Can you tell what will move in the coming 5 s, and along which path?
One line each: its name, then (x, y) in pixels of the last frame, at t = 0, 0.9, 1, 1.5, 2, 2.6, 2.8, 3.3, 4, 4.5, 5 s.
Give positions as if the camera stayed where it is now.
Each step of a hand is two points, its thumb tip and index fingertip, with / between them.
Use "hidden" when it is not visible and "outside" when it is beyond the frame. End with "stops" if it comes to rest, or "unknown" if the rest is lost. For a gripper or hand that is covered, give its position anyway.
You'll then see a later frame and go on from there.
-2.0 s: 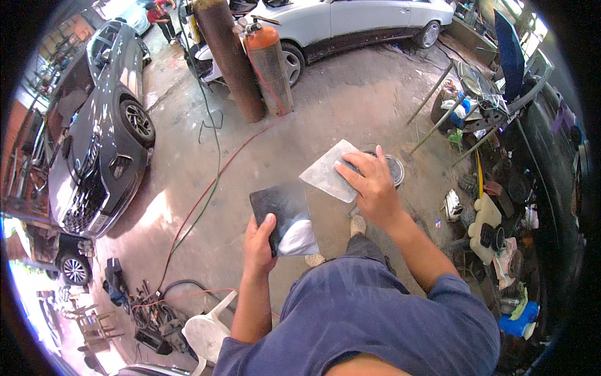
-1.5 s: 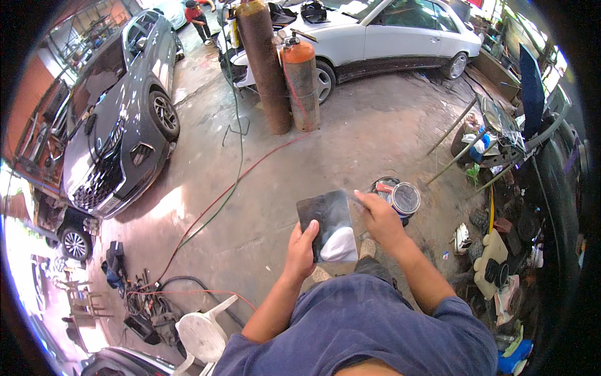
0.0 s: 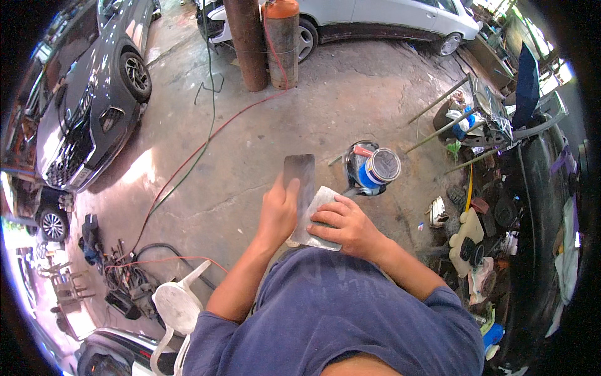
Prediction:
dark metal mixing plate with body filler: (299, 193) (299, 203) (301, 202) (286, 185) (308, 187) (326, 202) (335, 199) (320, 171) (331, 191) (331, 207) (324, 184)
silver metal filler spreader: (319, 219) (341, 207) (348, 202) (370, 200) (348, 217) (359, 163) (338, 154) (320, 139) (321, 171) (318, 193) (309, 165)
red hardener tube: (362, 151) (362, 151) (362, 151) (362, 151) (362, 151) (362, 151) (362, 151) (362, 151) (366, 147) (363, 161) (344, 113)
left hand: (295, 180)/(294, 174) (283, 200)/(288, 192) (283, 198)/(292, 191) (271, 181)/(280, 180) (295, 183)/(299, 175) (306, 192)/(314, 190) (321, 189)/(328, 186) (307, 165)/(309, 161) (318, 187)/(319, 188) (322, 206)/(320, 210) (314, 186)/(310, 185)
right hand: (328, 237)/(313, 230) (348, 223)/(335, 205) (352, 214)/(348, 191) (378, 213)/(375, 179) (350, 228)/(344, 211) (374, 163)/(361, 151) (356, 155)/(338, 150) (366, 216)/(370, 217) (372, 142)/(372, 142) (373, 163)/(373, 158) (356, 123)/(353, 123)

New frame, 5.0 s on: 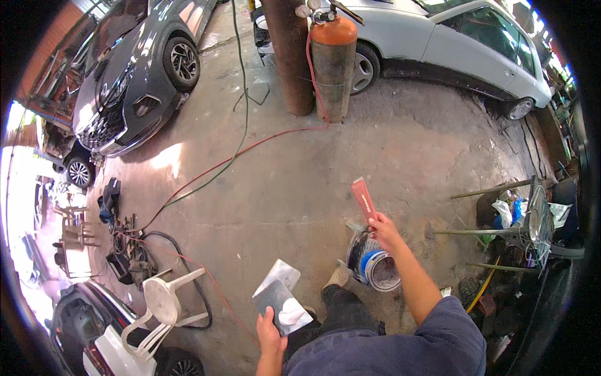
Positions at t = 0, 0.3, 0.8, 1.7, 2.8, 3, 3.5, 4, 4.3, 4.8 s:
dark metal mixing plate with body filler: (282, 306) (239, 308) (176, 293) (161, 286) (160, 290) stops
silver metal filler spreader: (278, 279) (234, 276) (169, 263) (154, 254) (153, 257) (156, 259) stops
red hardener tube: (364, 201) (310, 222) (235, 253) (193, 253) (193, 272) (192, 289) stops
left hand: (268, 308)/(270, 300) (223, 308)/(230, 297) (163, 291)/(170, 280) (148, 284)/(155, 273) (148, 288)/(155, 277) stops
right hand: (371, 222)/(370, 218) (314, 253)/(311, 245) (235, 281)/(233, 274) (189, 280)/(194, 266) (185, 289)/(190, 279) (181, 301)/(181, 289) (180, 302)/(188, 295) (187, 301)/(193, 287) (191, 299)/(193, 287) (185, 303)/(188, 280)

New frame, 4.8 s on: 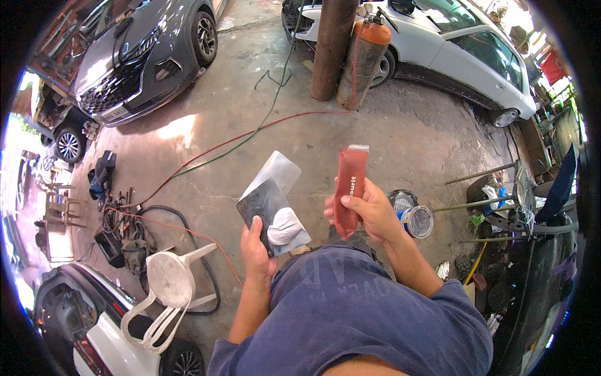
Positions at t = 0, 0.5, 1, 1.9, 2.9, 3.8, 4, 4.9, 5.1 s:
dark metal mixing plate with body filler: (272, 217) (272, 217) (276, 216) (305, 218) (313, 225) (312, 223) (314, 221) (354, 171) (353, 159)
silver metal filler spreader: (274, 175) (274, 174) (279, 174) (300, 174) (301, 179) (301, 178) (304, 178) (368, 144) (361, 136)
red hardener tube: (350, 190) (344, 196) (346, 203) (351, 218) (348, 214) (337, 209) (336, 207) (451, 138) (433, 157)
left hand: (255, 216)/(262, 203) (255, 216)/(262, 204) (259, 214)/(267, 202) (290, 213)/(304, 205) (300, 223)/(313, 216) (304, 225)/(309, 214) (307, 223)/(312, 212) (346, 160)/(347, 158) (346, 147)/(345, 147)
right hand: (345, 201)/(338, 181) (348, 188)/(333, 184) (344, 200)/(335, 187) (347, 193)/(337, 202) (345, 216)/(339, 215) (341, 212)/(338, 213) (342, 207)/(338, 211) (450, 137)/(442, 130) (434, 153)/(432, 148)

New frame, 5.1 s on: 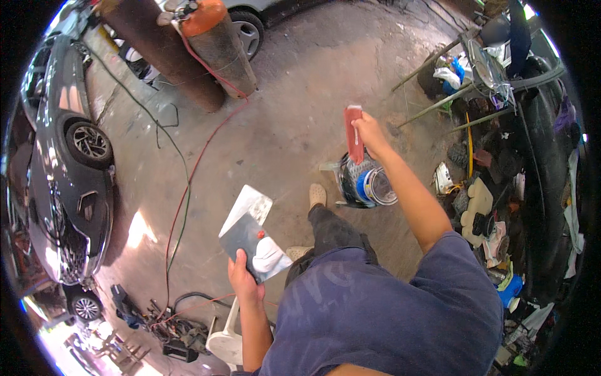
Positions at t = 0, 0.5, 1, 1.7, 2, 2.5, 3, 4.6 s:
dark metal mixing plate with body filler: (255, 248) (263, 207) (258, 192) (121, 219) (101, 249) (52, 200) (43, 141) (35, 122)
silver metal filler spreader: (247, 209) (259, 179) (255, 162) (104, 188) (86, 188) (43, 180) (46, 139) (39, 119)
red hardener tube: (355, 134) (355, 167) (365, 160) hidden hidden hidden hidden hidden
left hand: (239, 249)/(241, 236) (250, 203)/(249, 205) (242, 189)/(244, 190) (113, 226)/(119, 212) (95, 258)/(98, 246) (47, 205)/(49, 199) (40, 145)/(44, 142) (34, 124)/(36, 121)
right hand: (353, 124)/(348, 117) (354, 163)/(355, 162) (347, 170)/(349, 164) (109, 176)/(110, 186) (87, 186)/(86, 183) (48, 173)/(42, 185) (51, 137)/(44, 145) (41, 119)/(37, 125)

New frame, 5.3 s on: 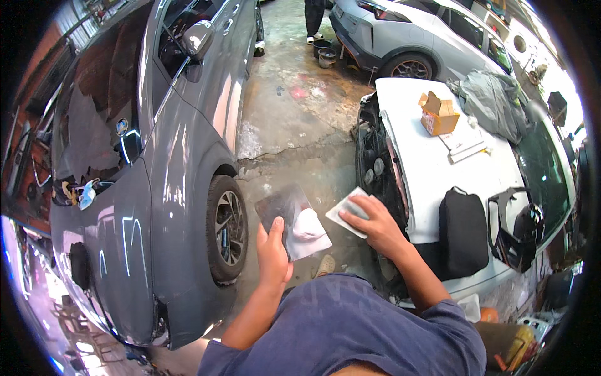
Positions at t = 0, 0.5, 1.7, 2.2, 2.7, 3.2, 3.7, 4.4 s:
dark metal mixing plate with body filler: (293, 222) (317, 160) (274, 65) (276, 54) (278, 70) (277, 68) (270, 54) (272, 65)
silver metal filler spreader: (351, 212) (350, 143) (294, 63) (296, 73) (311, 67) (304, 59) (298, 61) (297, 61)
left hand: (280, 216)/(282, 205) (307, 152)/(308, 148) (269, 62)/(273, 63) (271, 52)/(273, 54) (270, 65)/(274, 65) (273, 61)/(279, 63) (267, 53)/(269, 53) (266, 63)/(269, 63)
right hand: (356, 229)/(339, 220) (357, 162)/(341, 154) (302, 72)/(289, 65) (299, 81)/(288, 75) (314, 76)/(304, 67) (306, 69)/(295, 63) stops

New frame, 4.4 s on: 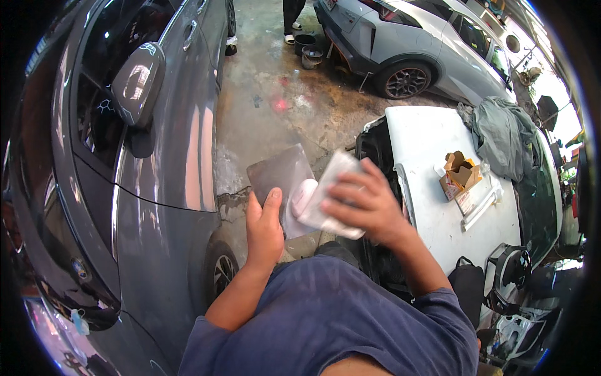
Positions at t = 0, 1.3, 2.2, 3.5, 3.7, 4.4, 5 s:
dark metal mixing plate with body filler: (284, 191) (267, 201) (274, 178) (285, 112) (305, 88) (312, 42) (264, 36)
silver metal filler spreader: (335, 196) (325, 203) (306, 227) (351, 108) (372, 82) (339, 62) (288, 19)
left hand: (272, 190)/(273, 176) (260, 200)/(261, 186) (269, 179)/(272, 174) (275, 107)/(278, 106) (292, 82)/(297, 82) (305, 37)/(306, 39) (255, 32)/(259, 36)
right hand: (346, 214)/(329, 203) (332, 224)/(311, 217) (320, 242)/(303, 234) (356, 118)/(349, 100) (373, 92)/(373, 80) (341, 72)/(333, 58) (291, 16)/(289, 16)

